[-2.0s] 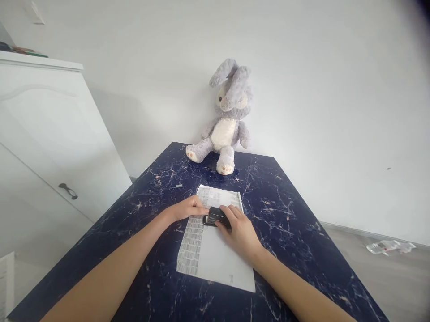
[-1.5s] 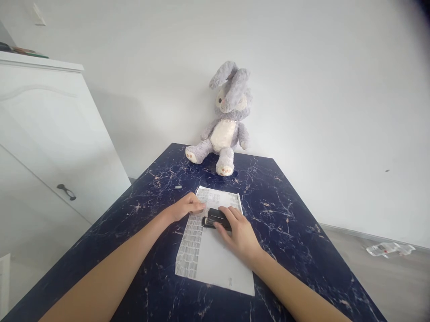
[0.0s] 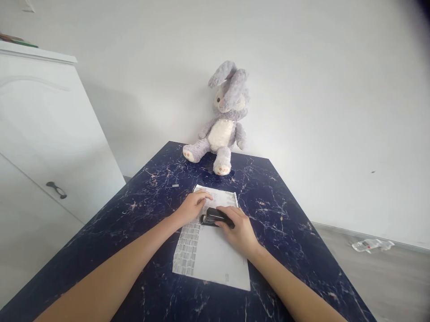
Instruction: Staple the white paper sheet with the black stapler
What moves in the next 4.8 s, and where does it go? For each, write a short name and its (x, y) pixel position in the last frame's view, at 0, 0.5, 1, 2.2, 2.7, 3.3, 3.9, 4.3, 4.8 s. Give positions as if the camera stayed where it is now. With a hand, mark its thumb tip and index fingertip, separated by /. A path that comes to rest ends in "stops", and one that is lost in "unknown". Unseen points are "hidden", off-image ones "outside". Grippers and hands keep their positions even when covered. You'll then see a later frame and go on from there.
black stapler: (216, 218) (251, 206) (253, 213) (229, 216) (250, 199) (232, 222) (233, 232) (225, 212) (233, 206)
white paper sheet: (212, 239) (210, 238) (210, 236) (212, 239) (213, 236) (233, 228) (227, 230) stops
left hand: (208, 199)/(214, 201) (212, 220)/(222, 212) (228, 239)/(239, 226) (232, 239)/(236, 228) (216, 203)/(220, 207) (212, 201)/(217, 204) (210, 201)/(218, 202) (210, 191)/(214, 193) (212, 194)/(212, 192)
right hand: (220, 220)/(216, 210) (254, 207)/(250, 197) (252, 215)/(246, 208) (228, 213)/(230, 211) (247, 203)/(249, 200) (233, 227)/(232, 222) (252, 252)/(228, 226) (236, 218)/(220, 207) (244, 214)/(231, 202)

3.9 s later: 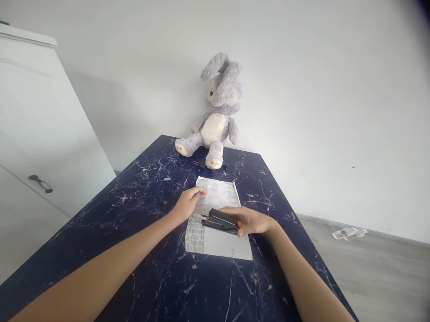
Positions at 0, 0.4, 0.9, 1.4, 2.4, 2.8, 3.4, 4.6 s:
black stapler: (221, 222) (215, 203) (223, 198) (221, 211) (217, 212) (215, 208) stops
left hand: (200, 193)/(208, 195) (199, 183)/(204, 186) (202, 186)/(202, 185) (210, 211)/(213, 208) (172, 188)/(178, 188) (199, 186)/(199, 185) (203, 195)/(203, 190) (203, 205)/(207, 198)
right hand: (236, 238)/(216, 216) (224, 209)/(209, 198) (232, 205)/(220, 194) (220, 211)/(218, 198) (244, 190)/(242, 185) (215, 214)/(213, 197) (215, 213)/(212, 203) (216, 214)/(212, 205)

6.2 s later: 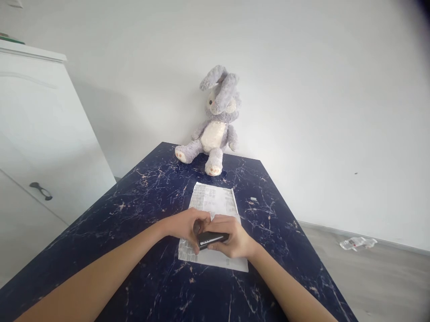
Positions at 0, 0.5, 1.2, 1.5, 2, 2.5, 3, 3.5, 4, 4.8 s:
black stapler: (211, 236) (242, 202) (238, 212) (235, 212) (219, 211) (227, 243) (263, 253) stops
white paper sheet: (214, 224) (214, 226) (199, 232) (199, 232) (198, 233) (226, 255) (255, 260) (211, 247) (164, 237) (212, 227)
left hand: (198, 260)/(204, 232) (210, 224)/(218, 210) (213, 239)/(225, 224) (214, 237)/(226, 223) (195, 197)/(190, 210) (182, 184)/(179, 198) (177, 180)/(167, 194) (117, 168)/(119, 183) (119, 169)/(120, 183) (181, 183)/(169, 193)
right hand: (208, 248)/(201, 237) (241, 202)/(242, 196) (231, 215)/(230, 208) (229, 215)/(228, 207) (216, 210)/(219, 207) (231, 251)/(227, 242) (255, 212)/(253, 201) (202, 198)/(205, 187) (165, 189)/(163, 178) (204, 204)/(199, 193)

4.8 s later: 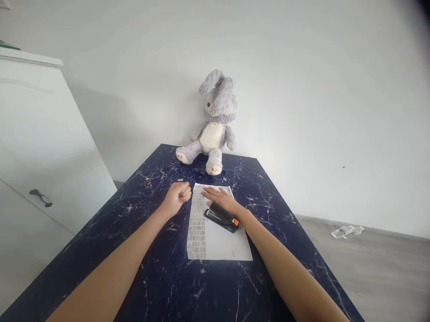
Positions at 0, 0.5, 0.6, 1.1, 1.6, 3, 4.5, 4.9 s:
black stapler: (222, 217) (226, 214) (238, 206) (249, 209) (250, 211) (231, 211) (227, 209) (218, 221)
left hand: (188, 183)/(176, 194) (213, 208)/(218, 200) (214, 215)/(219, 203) (226, 232)/(235, 217) (225, 234)/(233, 220) (227, 237)/(238, 224) (203, 196)/(200, 209) (178, 182)/(180, 189)
right hand: (208, 203)/(202, 192) (231, 217)/(230, 213) (243, 208)/(240, 201) (254, 211)/(249, 203) (254, 214)/(248, 207) (234, 202)/(233, 209) (227, 211)/(227, 204) (227, 229)/(217, 216)

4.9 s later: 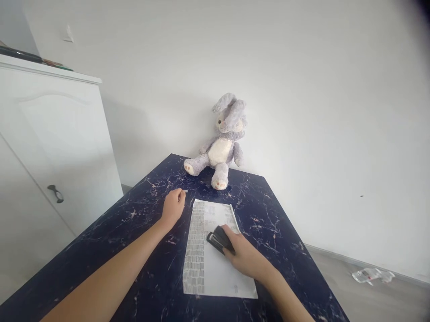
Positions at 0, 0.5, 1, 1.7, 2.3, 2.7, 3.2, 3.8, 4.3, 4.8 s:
black stapler: (220, 241) (251, 254) (255, 258) stops
white paper sheet: (216, 249) (243, 257) stops
left hand: (183, 193)/(184, 201) (190, 202)/(190, 195) (193, 202)/(195, 200) (187, 198)/(187, 205) stops
right hand: (228, 250)/(219, 235) (252, 258)/(244, 236) (249, 220)/(242, 223) (219, 205)/(220, 199) (243, 233)/(234, 222) (247, 234)/(238, 225) (257, 239)/(252, 240) (258, 238)/(255, 238) (252, 233)/(246, 222) (241, 233)/(237, 218)

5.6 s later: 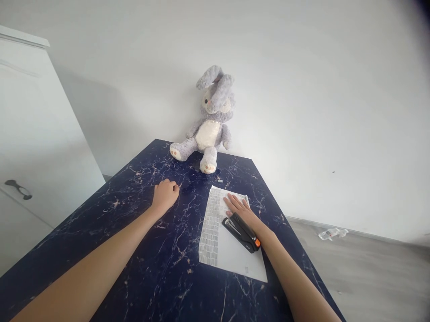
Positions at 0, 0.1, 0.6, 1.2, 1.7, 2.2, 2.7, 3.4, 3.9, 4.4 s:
white paper sheet: (230, 234) (230, 234) (231, 233) (231, 233) (231, 233) (231, 233) (216, 227) (147, 206) (143, 208) (142, 207)
left hand: (176, 185)/(176, 192) (176, 185)/(176, 192) (176, 185)/(176, 192) (176, 185)/(176, 192) (176, 186)/(176, 192) (176, 186)/(176, 192) (173, 178)/(171, 186) (127, 178)/(119, 185) (123, 177)/(110, 184) (119, 176)/(109, 184)

